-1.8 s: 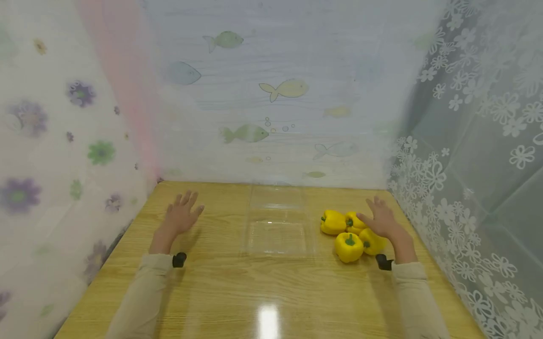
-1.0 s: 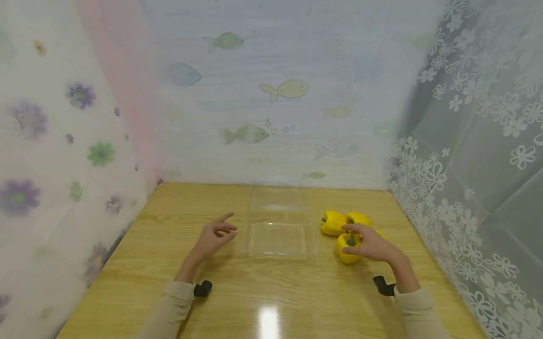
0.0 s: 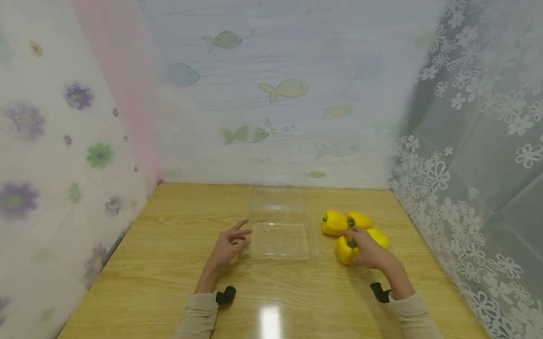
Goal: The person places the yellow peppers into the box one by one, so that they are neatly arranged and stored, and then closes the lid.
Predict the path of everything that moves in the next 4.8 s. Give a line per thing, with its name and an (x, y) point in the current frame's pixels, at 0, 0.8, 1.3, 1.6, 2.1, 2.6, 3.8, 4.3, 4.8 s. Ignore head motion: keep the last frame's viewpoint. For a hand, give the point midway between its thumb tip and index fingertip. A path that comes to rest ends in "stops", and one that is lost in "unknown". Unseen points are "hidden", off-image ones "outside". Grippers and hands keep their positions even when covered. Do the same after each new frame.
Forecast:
yellow bell pepper: (349, 250) (345, 250) (343, 238) (339, 232) (332, 225) (325, 223) (298, 226) (288, 228) (278, 227)
right hand: (343, 249) (340, 247) (340, 238) (337, 232) (330, 226) (325, 224) (298, 224) (288, 227) (277, 225)

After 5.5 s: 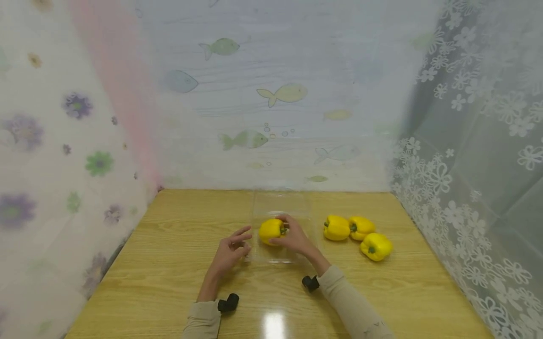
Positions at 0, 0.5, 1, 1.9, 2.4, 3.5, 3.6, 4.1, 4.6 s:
right hand: (270, 228) (269, 227) (267, 225) (265, 226) (267, 226) (296, 207) (299, 207) (316, 207) (322, 219)

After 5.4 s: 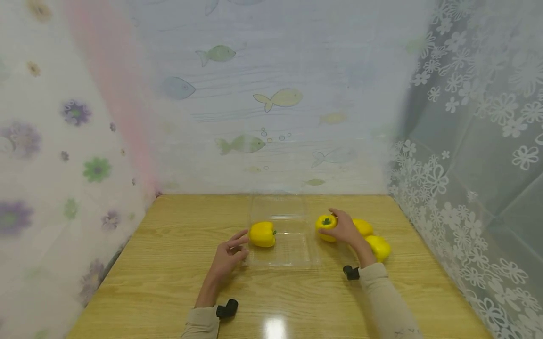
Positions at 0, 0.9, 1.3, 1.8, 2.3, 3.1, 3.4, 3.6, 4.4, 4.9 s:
yellow bell pepper: (327, 228) (330, 236) (331, 238) (332, 238) (333, 239) (334, 244) (334, 245) (334, 245) (334, 233) (330, 226)
right hand: (321, 218) (326, 231) (329, 234) (332, 237) (334, 239) (333, 238) (333, 237) (333, 237) (333, 227) (333, 222)

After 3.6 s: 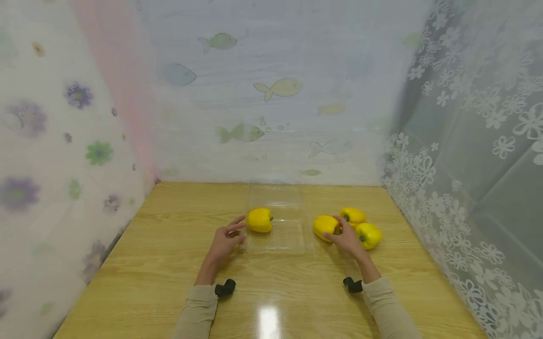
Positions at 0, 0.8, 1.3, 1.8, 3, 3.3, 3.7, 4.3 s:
yellow bell pepper: (327, 228) (327, 216) (324, 208) (316, 212) (292, 213) (290, 214) (288, 217) (287, 220)
right hand: (327, 224) (327, 215) (327, 210) (318, 213) (295, 210) (292, 210) (289, 213) (287, 215)

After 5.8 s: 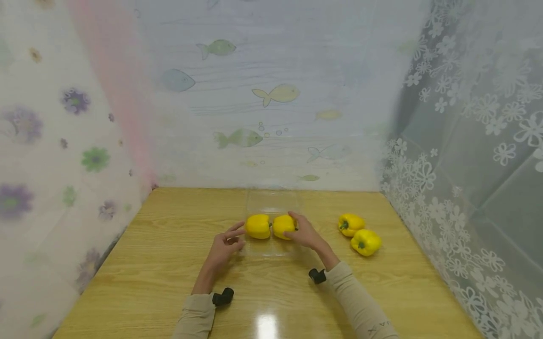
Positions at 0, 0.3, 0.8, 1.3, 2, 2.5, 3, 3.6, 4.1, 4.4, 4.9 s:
right hand: (284, 222) (284, 222) (289, 218) (300, 216) (313, 225) (330, 229) (349, 229) (362, 227) (365, 234) stops

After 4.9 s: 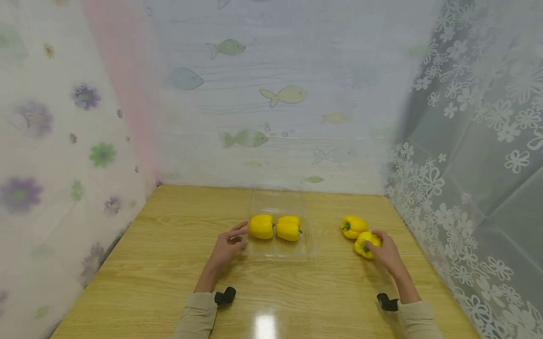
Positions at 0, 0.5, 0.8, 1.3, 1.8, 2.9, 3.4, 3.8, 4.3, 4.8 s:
yellow bell pepper: (367, 245) (362, 247) (353, 248) (343, 248) (342, 247) (339, 244) (339, 244) (339, 243) (340, 233) (336, 225)
right hand: (366, 236) (355, 239) (348, 241) (339, 241) (342, 240) (339, 237) (339, 239) (339, 238) (341, 231) (339, 225)

